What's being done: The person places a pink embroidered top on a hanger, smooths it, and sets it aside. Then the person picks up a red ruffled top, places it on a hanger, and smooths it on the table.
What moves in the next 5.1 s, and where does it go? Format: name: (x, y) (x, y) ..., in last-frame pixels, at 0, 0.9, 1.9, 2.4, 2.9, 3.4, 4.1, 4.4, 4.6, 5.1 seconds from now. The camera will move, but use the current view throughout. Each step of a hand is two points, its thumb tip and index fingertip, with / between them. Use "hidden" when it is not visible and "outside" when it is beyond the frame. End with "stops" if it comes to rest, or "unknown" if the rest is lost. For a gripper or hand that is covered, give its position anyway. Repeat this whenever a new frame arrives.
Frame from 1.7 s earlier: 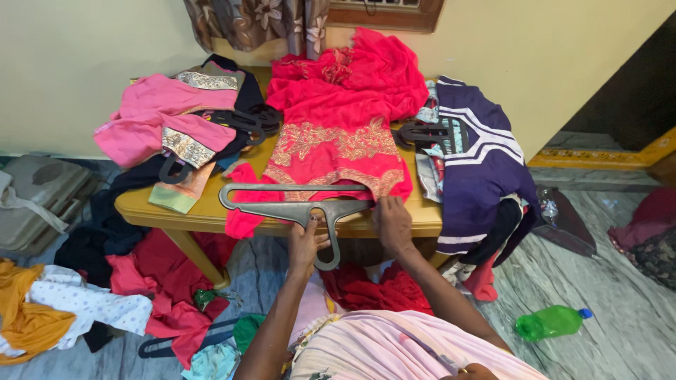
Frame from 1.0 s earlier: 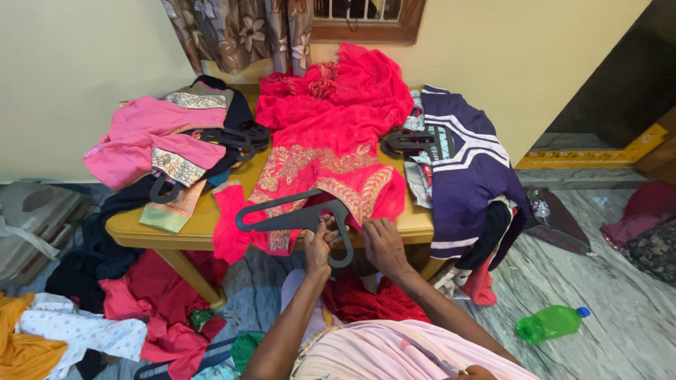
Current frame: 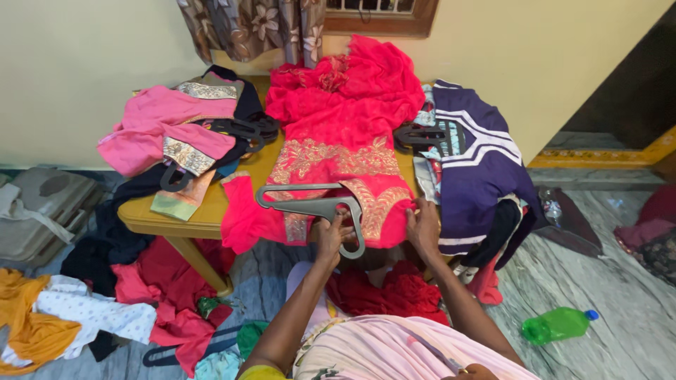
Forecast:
dark grey plastic hanger: (334, 204) (345, 210) (347, 212) (346, 211) (351, 209) (354, 209) (360, 210) (357, 210) stops
left hand: (339, 215)/(341, 212) (351, 224)/(350, 215) (343, 222)/(341, 232) (338, 225)/(333, 222) (322, 233)/(310, 220) (322, 234)/(309, 227) (288, 210)/(296, 220) (282, 210)/(279, 196) (272, 193)/(270, 186) (283, 190)/(286, 185)
right hand: (408, 211)/(414, 203) (351, 243)/(353, 218) (348, 231)/(355, 216) (369, 227)/(375, 215) (370, 228)/(370, 218) (383, 221)/(377, 216) (390, 221)/(384, 219) (384, 224)/(380, 221) (379, 223)/(376, 219) (377, 223)/(373, 220)

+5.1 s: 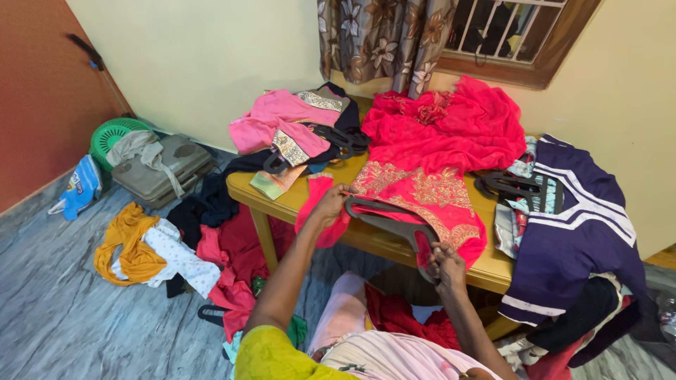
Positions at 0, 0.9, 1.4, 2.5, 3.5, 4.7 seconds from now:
dark grey plastic hanger: (416, 229) (426, 237) (422, 236) (422, 241) (421, 244) (434, 239)
left hand: (354, 193)/(358, 189) (355, 214)/(359, 205) (347, 217)/(350, 208) (349, 226)/(354, 215) (353, 229)/(350, 216) (366, 220)/(364, 214)
right hand: (437, 248)/(433, 244) (458, 254)/(454, 250) (454, 253)/(450, 249) (455, 260)/(450, 255) (457, 260)/(452, 257) (405, 244)/(402, 234)

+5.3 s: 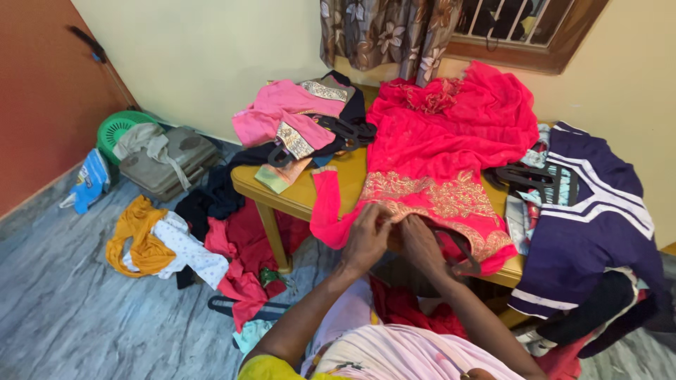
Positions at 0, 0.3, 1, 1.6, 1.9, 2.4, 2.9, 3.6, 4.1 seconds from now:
red ruffled top with gold embroidery: (428, 172) (425, 172) (429, 170) (426, 171) (428, 170) (431, 159) (432, 145) (440, 137) (435, 137)
dark grey plastic hanger: (438, 230) (439, 237) (431, 246) (423, 246) (422, 248) (419, 233) (426, 214) (423, 196) (422, 197)
left hand: (389, 223)/(387, 214) (393, 231)/(391, 225) (378, 260)/(389, 240) (375, 272)/(403, 247) (394, 225)/(402, 206) (418, 188)/(418, 170) (417, 172)/(416, 156) (406, 176)/(409, 161) (372, 180)/(371, 162)
right hand: (399, 233)/(396, 220) (411, 251)/(404, 233) (404, 270)/(394, 252) (433, 274)/(430, 275) (438, 276)/(434, 276) (465, 243)/(466, 244) (447, 191)/(455, 177) (451, 188)/(461, 173) (451, 184)/(465, 170)

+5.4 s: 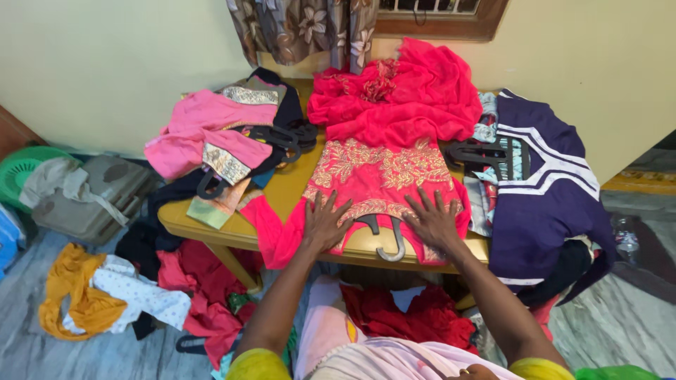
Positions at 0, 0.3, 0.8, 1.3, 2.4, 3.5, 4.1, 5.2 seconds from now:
red ruffled top with gold embroidery: (380, 146) (380, 159) (380, 159) (377, 184) (383, 179) (381, 165) (382, 168) (381, 171)
dark grey plastic hanger: (378, 216) (379, 240) (379, 242) (373, 284) stops
left hand: (353, 222)/(350, 200) (349, 239)/(343, 224) (369, 201)/(364, 181) (363, 227)/(358, 212) (367, 186)/(354, 164) (366, 136)/(366, 122) (374, 139)/(371, 122) (381, 161)/(377, 149)
right hand: (403, 217)/(408, 194) (404, 237)/(408, 217) (393, 210)/(399, 189) (392, 234)/(401, 211) (424, 167)/(433, 150) (376, 183)/(378, 166) (376, 183)/(378, 167) (365, 144)/(362, 130)

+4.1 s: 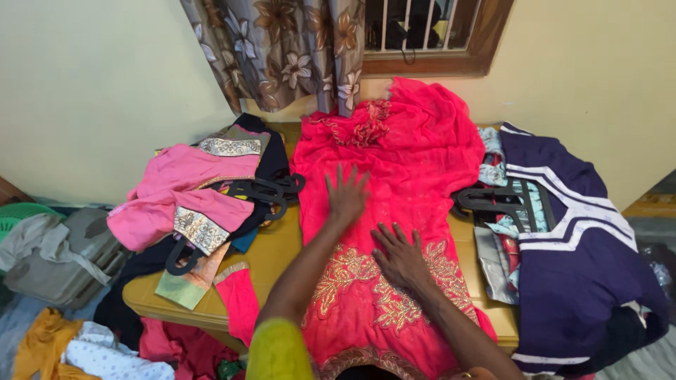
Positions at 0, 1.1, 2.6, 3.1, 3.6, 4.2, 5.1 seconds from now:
red ruffled top with gold embroidery: (380, 227) (380, 228) (379, 240) (377, 257) (377, 260) (384, 290) (389, 207)
dark grey plastic hanger: (365, 373) (365, 373) (365, 373) (365, 373) outside outside (374, 188)
left hand: (369, 192)/(365, 173) (378, 220)/(374, 204) (358, 244)/(358, 224) outside/(275, 362) (304, 370)/(304, 376) (270, 332)/(285, 320) (341, 224)/(329, 212)
right hand: (374, 250)/(375, 229) (360, 197)/(355, 180) (440, 302)/(446, 266) outside outside/(469, 371) (546, 351)/(530, 332) (470, 212)/(463, 209)

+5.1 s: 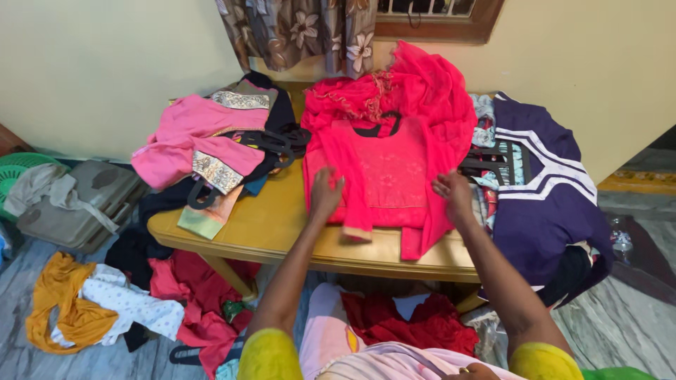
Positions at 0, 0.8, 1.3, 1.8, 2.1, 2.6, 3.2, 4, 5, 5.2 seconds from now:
red ruffled top with gold embroidery: (386, 164) (385, 175) (380, 176) (382, 178) (381, 193) (382, 202) (379, 197) (379, 196) (377, 210) (376, 220)
dark grey plastic hanger: (374, 130) (374, 130) (374, 130) (370, 146) (375, 165) (371, 172) (367, 166) (367, 166) (355, 266) (334, 275)
left hand: (343, 177)/(332, 168) (315, 186)/(314, 186) (322, 189)/(323, 182) (359, 241)/(359, 215) (341, 252)/(354, 236) (369, 236)/(365, 211) (351, 222)/(340, 198) (351, 220)/(340, 197) (347, 291)/(345, 263) (327, 284)/(330, 280)
right hand: (456, 168)/(451, 168) (467, 233)/(453, 217) (411, 225)/(416, 204) (398, 246)/(408, 212) (411, 262)/(408, 243) (377, 252)/(379, 223) (383, 212)/(388, 186) (395, 177)/(397, 162) (400, 297)/(392, 277) (369, 327)/(365, 311)

